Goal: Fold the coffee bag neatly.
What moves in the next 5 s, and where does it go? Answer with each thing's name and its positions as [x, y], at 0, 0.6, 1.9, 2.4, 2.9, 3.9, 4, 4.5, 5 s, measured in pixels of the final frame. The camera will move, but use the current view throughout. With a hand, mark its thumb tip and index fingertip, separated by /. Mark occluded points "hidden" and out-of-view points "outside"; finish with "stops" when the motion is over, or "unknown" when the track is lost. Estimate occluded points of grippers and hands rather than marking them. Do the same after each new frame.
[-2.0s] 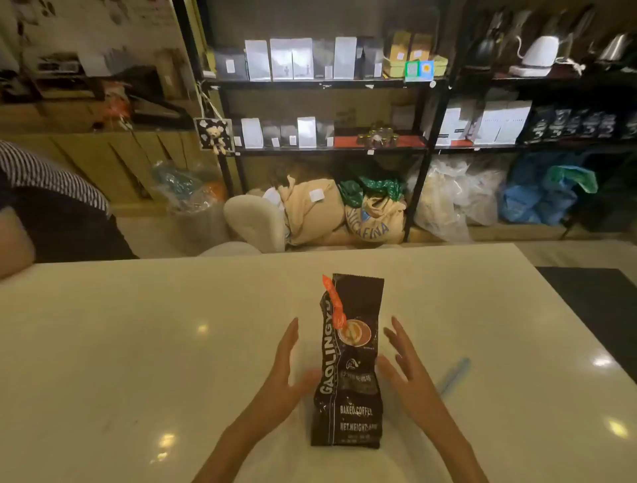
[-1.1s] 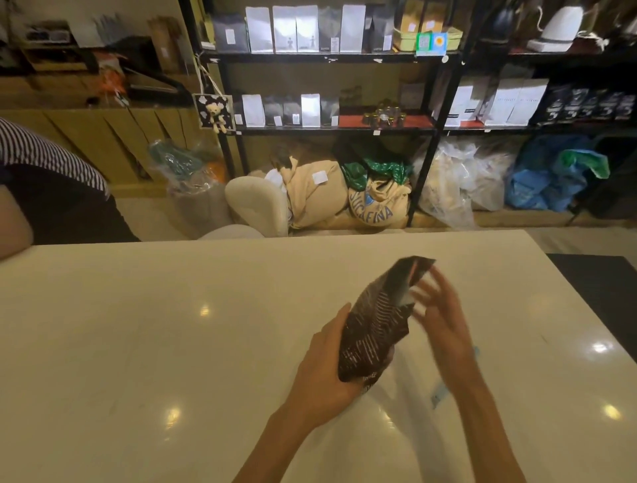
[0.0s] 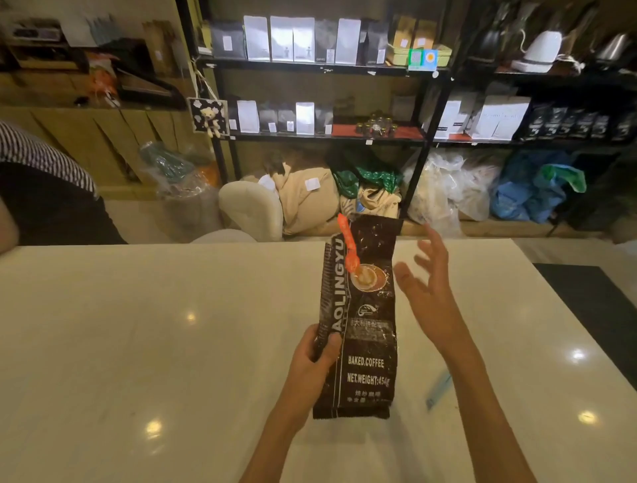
dark brown coffee bag: [358, 324] [353, 343] [358, 337] [357, 329] [364, 322] [377, 335] [378, 331] [372, 321] [363, 320]
left hand: [343, 335]/[342, 327] [321, 329]/[331, 342] [356, 261]/[362, 249] [363, 233]/[361, 236] [400, 235]/[404, 245] [413, 267]/[412, 260] [381, 261]/[373, 235] [349, 373]/[342, 359] [333, 370]/[330, 364]
right hand: [392, 264]/[416, 228] [367, 337]/[371, 334] [366, 370]/[386, 341] [371, 377]/[376, 371] [370, 371]/[376, 358] [375, 353]/[388, 336] [380, 353]/[394, 338] [374, 379]/[384, 365] [361, 377]/[371, 373]

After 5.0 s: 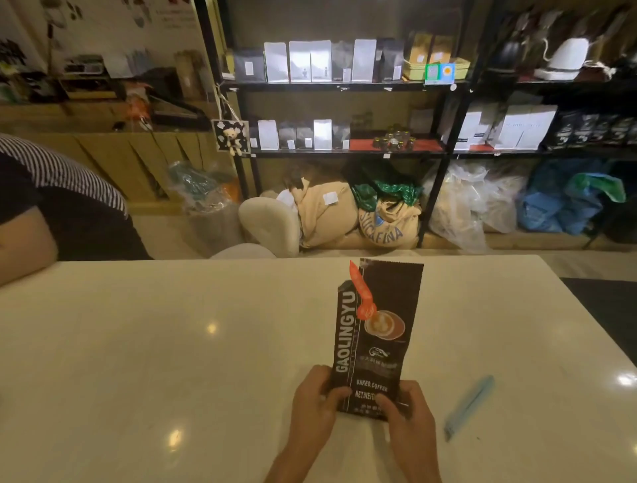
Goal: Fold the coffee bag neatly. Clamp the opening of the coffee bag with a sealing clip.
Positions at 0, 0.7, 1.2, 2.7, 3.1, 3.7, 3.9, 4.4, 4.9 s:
dark brown coffee bag: [376, 340] [369, 340] [368, 336] [360, 377] [360, 391] [361, 390] [366, 394] stops
light blue sealing clip: [469, 406] [469, 406] [469, 406] [469, 406] [469, 406] [469, 406] [469, 406] [490, 385] [469, 389]
left hand: [345, 390]/[342, 385] [345, 389]/[341, 368] [340, 335]/[336, 338] [337, 326]/[348, 336] [328, 342]/[340, 354] [337, 347]/[344, 364] [341, 350]/[347, 368] [337, 364]/[338, 355] [338, 362]/[356, 358]
right hand: [375, 399]/[385, 395] [370, 393]/[385, 395] [386, 343]/[392, 344] [387, 327]/[374, 333] [381, 347]/[370, 360] [392, 355]/[376, 361] [389, 365]/[382, 374] [451, 388]/[484, 389] [474, 399]/[468, 383]

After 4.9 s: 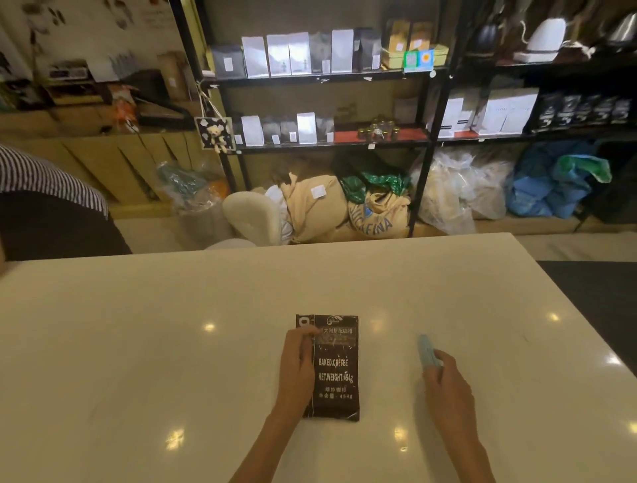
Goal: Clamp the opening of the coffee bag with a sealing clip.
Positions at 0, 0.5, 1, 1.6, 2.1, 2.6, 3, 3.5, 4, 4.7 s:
dark brown coffee bag: [331, 367] [336, 358] [334, 355] [341, 368] [342, 372] [340, 373] stops
light blue sealing clip: [430, 359] [338, 334] [341, 342] [347, 346] [349, 352] [350, 350] [358, 330] [341, 350] [344, 358] [380, 339]
left hand: [302, 339]/[319, 333] [322, 338]/[325, 336] [302, 336]/[319, 338] [319, 335]/[332, 349] [319, 337]/[324, 351] [316, 329]/[326, 344] [316, 326]/[329, 347] [322, 334]/[329, 348] [316, 334]/[316, 354] [328, 342]/[330, 350]
right hand: [435, 368]/[432, 354] [334, 343]/[334, 335] [332, 354]/[334, 337] [338, 346]/[339, 344] [346, 348]/[344, 348] [349, 356]/[342, 340] [348, 336]/[344, 324] [346, 351]/[335, 333] [346, 372]/[340, 345] [411, 361]/[400, 358]

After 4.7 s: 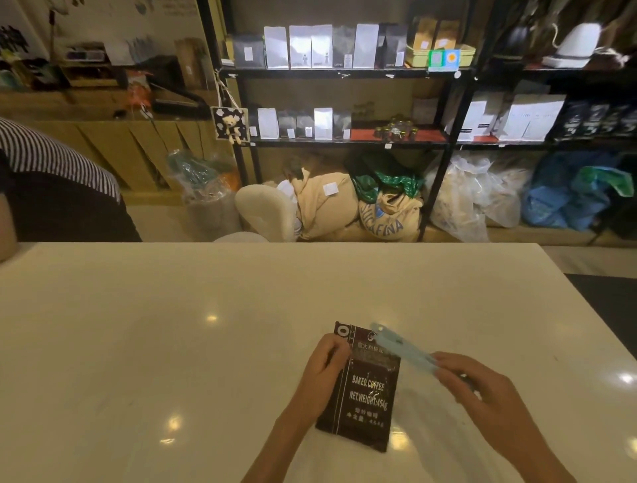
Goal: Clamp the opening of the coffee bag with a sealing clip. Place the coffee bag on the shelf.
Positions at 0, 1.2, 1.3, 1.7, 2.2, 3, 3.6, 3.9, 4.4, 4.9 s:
dark brown coffee bag: [362, 386] [364, 386] [365, 386] [363, 384] [362, 386] [366, 382] [352, 353] [328, 354] [417, 479] outside
light blue sealing clip: [408, 350] [365, 345] [364, 345] [361, 343] [360, 343] [364, 339] [346, 314] [324, 313] [437, 427] outside
left hand: [349, 347]/[350, 356] [355, 356]/[310, 316] [355, 356]/[310, 316] [358, 356]/[314, 318] [334, 333]/[340, 326] [366, 348]/[349, 325] [349, 336]/[336, 324] [314, 331]/[316, 328] [399, 420]/[408, 449] outside
right hand: [441, 376]/[429, 371] [370, 346]/[382, 337] [369, 346]/[377, 341] [364, 343]/[370, 341] [364, 344]/[371, 343] [373, 335]/[376, 338] [374, 326]/[362, 335] [329, 341]/[337, 335] outside/[435, 482] unknown

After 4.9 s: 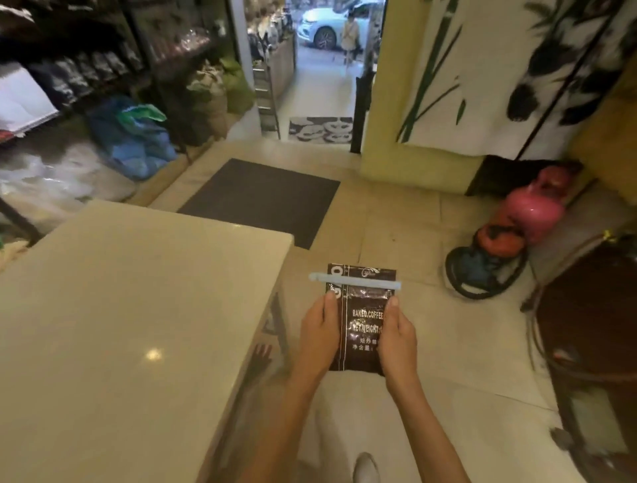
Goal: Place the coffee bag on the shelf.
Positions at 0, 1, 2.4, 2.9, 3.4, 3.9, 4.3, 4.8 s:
dark brown coffee bag: [360, 319] [350, 126] [139, 72] [30, 77] outside outside outside outside
light blue sealing clip: [355, 282] [345, 108] [123, 61] [5, 68] outside outside outside outside
left hand: [331, 292]/[348, 305] [333, 114]/[341, 125] [139, 70]/[121, 75] [31, 75]/[27, 82] outside outside outside outside
right hand: [393, 297]/[367, 304] [358, 117]/[355, 119] [142, 67]/[138, 64] [44, 81]/[49, 79] outside outside outside outside

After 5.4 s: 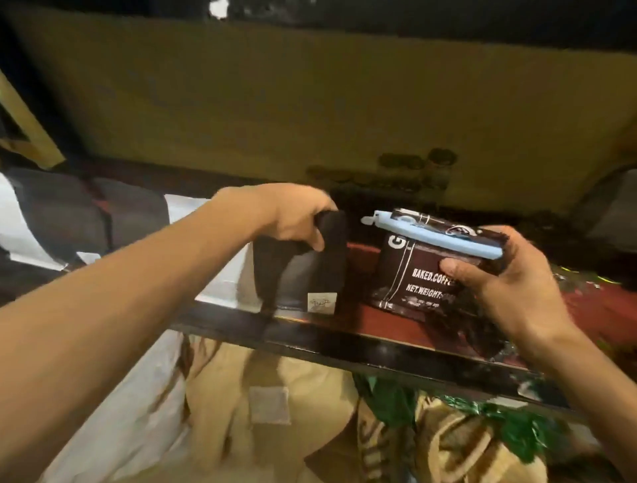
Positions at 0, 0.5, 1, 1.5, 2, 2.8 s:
dark brown coffee bag: [434, 269] [393, 302] [390, 300] [393, 299] [399, 295] [402, 298]
light blue sealing clip: [434, 236] [390, 275] [391, 271] [395, 270] [404, 265] [403, 270]
left hand: [325, 250]/[325, 236] [321, 247]/[335, 245] [349, 244]/[358, 236] [372, 273]/[359, 256] [363, 276]/[360, 258] [363, 278]/[347, 258]
right hand: [439, 261]/[456, 241] [404, 297]/[418, 267] [390, 319]/[412, 290] [383, 328]/[420, 293] [395, 329]/[416, 306] [403, 332]/[425, 291]

